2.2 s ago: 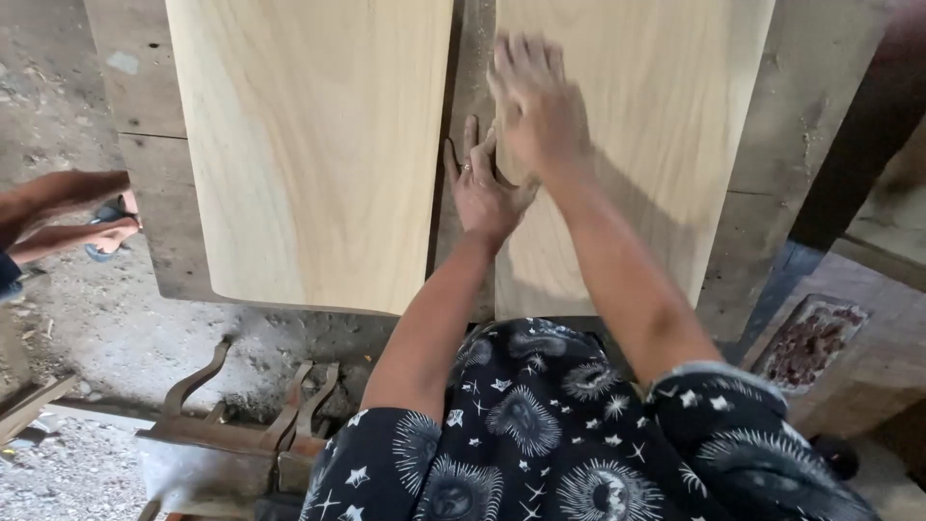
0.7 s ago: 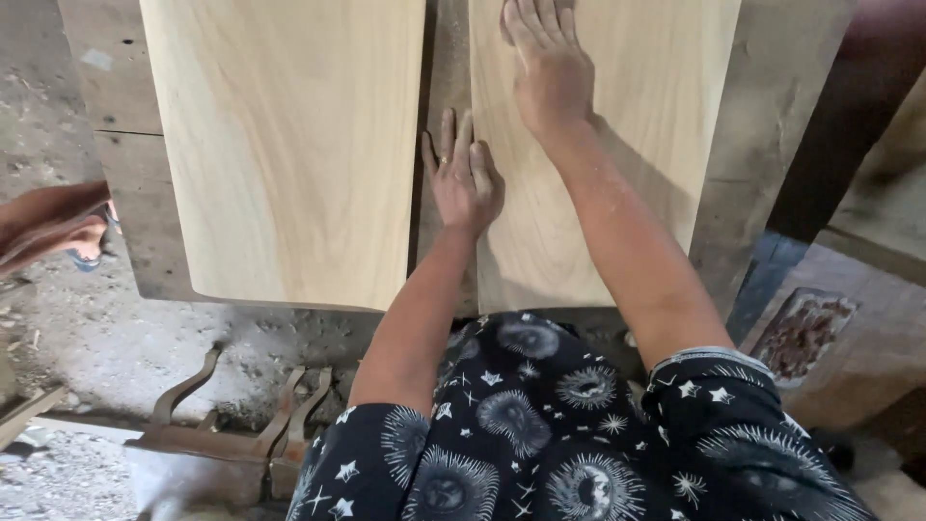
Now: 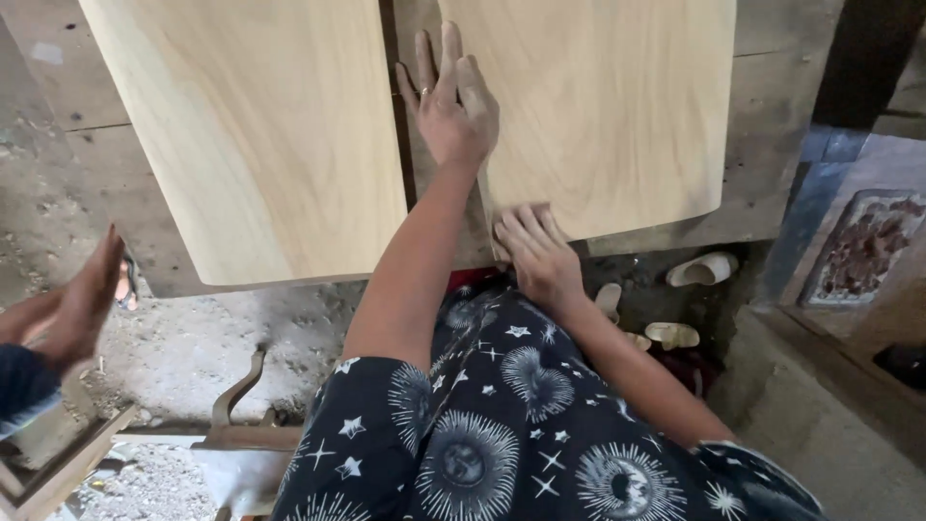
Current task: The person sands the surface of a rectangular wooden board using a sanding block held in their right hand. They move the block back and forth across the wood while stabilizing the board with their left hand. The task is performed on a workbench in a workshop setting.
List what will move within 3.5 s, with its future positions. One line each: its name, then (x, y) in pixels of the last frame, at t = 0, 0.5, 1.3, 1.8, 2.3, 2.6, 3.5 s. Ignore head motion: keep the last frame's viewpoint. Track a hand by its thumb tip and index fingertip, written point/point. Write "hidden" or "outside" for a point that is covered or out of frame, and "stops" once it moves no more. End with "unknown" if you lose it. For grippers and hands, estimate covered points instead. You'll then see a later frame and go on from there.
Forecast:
reddish-brown sanding block: (522, 227) (516, 227) (504, 236) (500, 199) (487, 172) (503, 236) (488, 174)
left hand: (458, 64)/(450, 26) (454, 73)/(449, 29) (454, 65)/(453, 67) unknown
right hand: (512, 234)/(496, 210) (513, 248)/(490, 224) (498, 253)/(479, 235) (488, 215)/(476, 201) (470, 189)/(459, 175) (484, 256)/(476, 236) (458, 185)/(468, 170)

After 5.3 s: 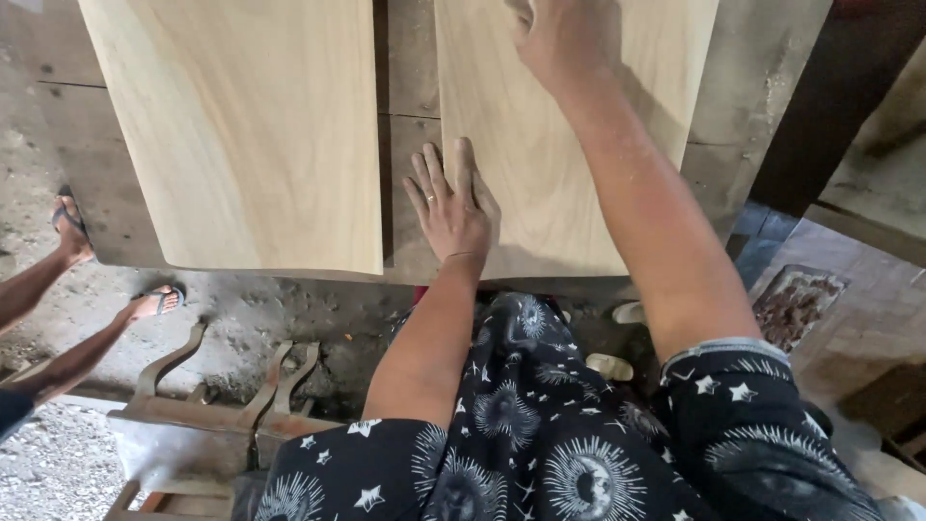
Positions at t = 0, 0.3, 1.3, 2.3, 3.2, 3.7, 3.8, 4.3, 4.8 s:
reddish-brown sanding block: hidden (555, 212) (585, 253) outside outside outside outside outside (601, 244)
left hand: (476, 179)/(451, 139) (492, 176)/(463, 139) (488, 175)/(466, 139) (488, 175)/(465, 138) (487, 169)/(465, 136) (487, 172)/(465, 138) stops

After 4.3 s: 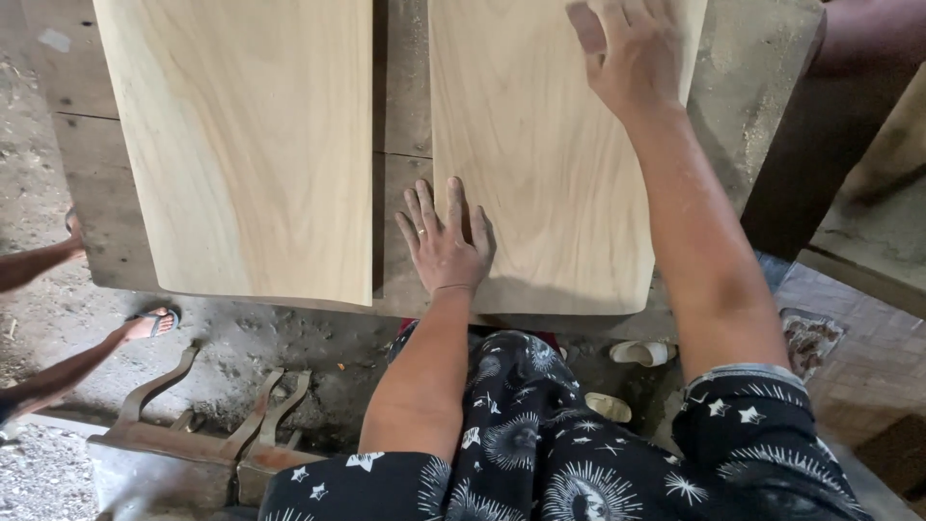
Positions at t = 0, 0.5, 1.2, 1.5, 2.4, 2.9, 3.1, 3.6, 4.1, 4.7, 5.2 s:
reddish-brown sanding block: (602, 25) (583, 285) (593, 271) (637, 20) (651, 10) (620, 279) (620, 230) (652, 207) outside (676, 142) (652, 242)
left hand: (477, 213)/(454, 178) (481, 214)/(455, 179) (517, 245)/(528, 201) (530, 252)/(541, 206) (516, 227)/(512, 175) (498, 227)/(511, 183) (514, 223)/(504, 171) (517, 214)/(499, 164) (517, 209)/(506, 160) (516, 209)/(513, 161) (516, 211)/(512, 163)
right hand: (586, 25)/(601, 15) (575, 295)/(569, 265) (568, 288)/(568, 260) (611, 57)/(608, 21) (627, 12)/(637, 10) (599, 293)/(598, 261) (605, 243)/(596, 211) (631, 216)/(623, 183) (665, 7)/outside (660, 158)/(652, 134) (635, 265)/(632, 234)

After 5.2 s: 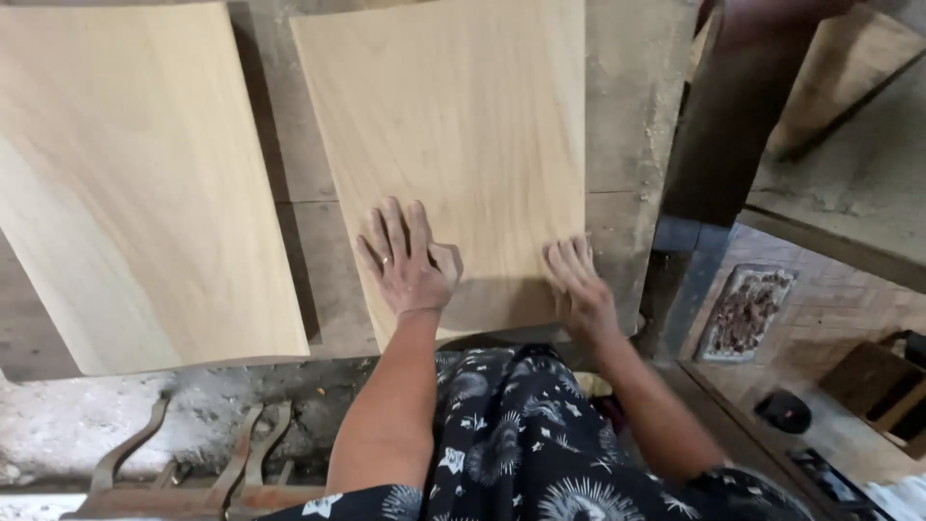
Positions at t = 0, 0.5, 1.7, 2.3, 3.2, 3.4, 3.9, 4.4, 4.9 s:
reddish-brown sanding block: (567, 258) (555, 137) hidden (506, 131) (468, 208) (460, 224) (444, 101) (518, 173) (530, 169)
right hand: (555, 282)/(548, 252) (550, 154)/(535, 119) unknown

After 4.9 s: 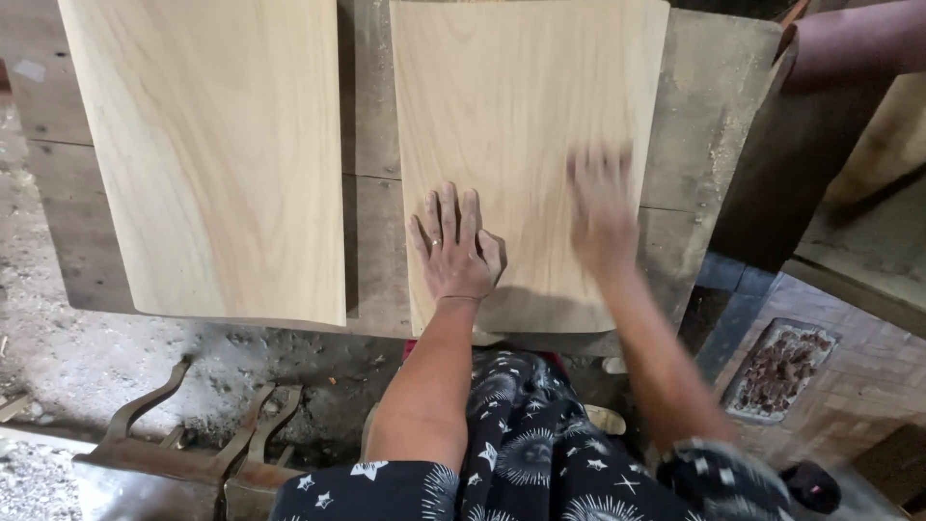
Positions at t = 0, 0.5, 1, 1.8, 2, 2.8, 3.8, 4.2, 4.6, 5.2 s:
reddish-brown sanding block: (599, 166) (620, 90) (588, 308) (603, 214) (619, 90) (589, 196) (612, 98) (603, 214) (631, 86) (589, 284)
right hand: (575, 189)/(566, 162) (602, 114)/(596, 84) (571, 316)/(565, 291) (583, 227)/(587, 194) (598, 119)/(594, 86) (567, 211)/(563, 184) (600, 117)/(593, 93) (586, 233)/(580, 204) (612, 105)/(602, 81) (566, 298)/(562, 274)

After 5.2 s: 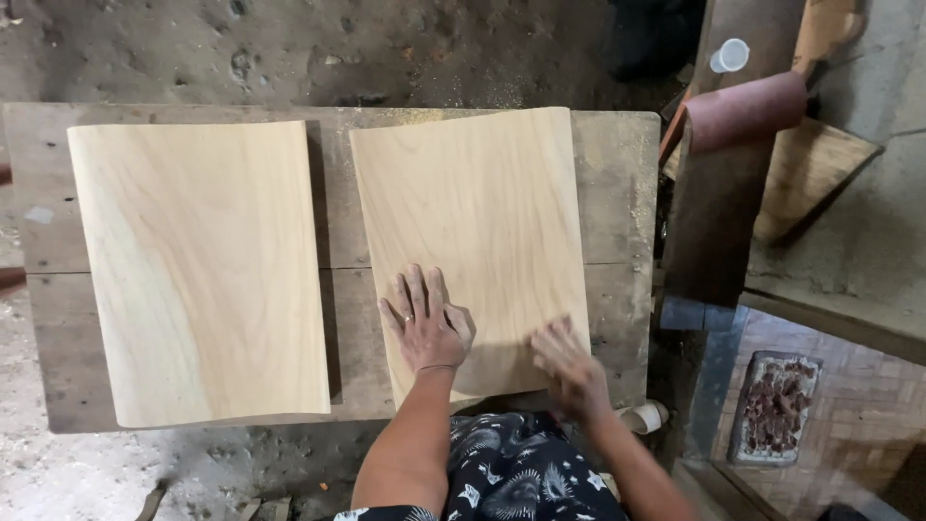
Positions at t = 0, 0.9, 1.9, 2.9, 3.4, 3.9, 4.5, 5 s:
reddish-brown sanding block: (554, 342) (545, 266) (525, 134) (486, 203) (472, 191) (485, 292) (489, 309) (458, 237)
left hand: (449, 308)/(434, 267) (448, 306)/(434, 265) (450, 305)/(434, 264) (454, 304)/(436, 267) (454, 301)/(436, 269) (477, 319)/(461, 280) (493, 331)/(492, 297) (462, 257)/(474, 232)
right hand: (536, 357)/(529, 335) (538, 288)/(524, 259) (512, 161)/(508, 133) (466, 220)/(462, 196) (459, 206)/(452, 190) (474, 308)/(470, 292) (525, 291)/(536, 257) (529, 290)/(538, 254)

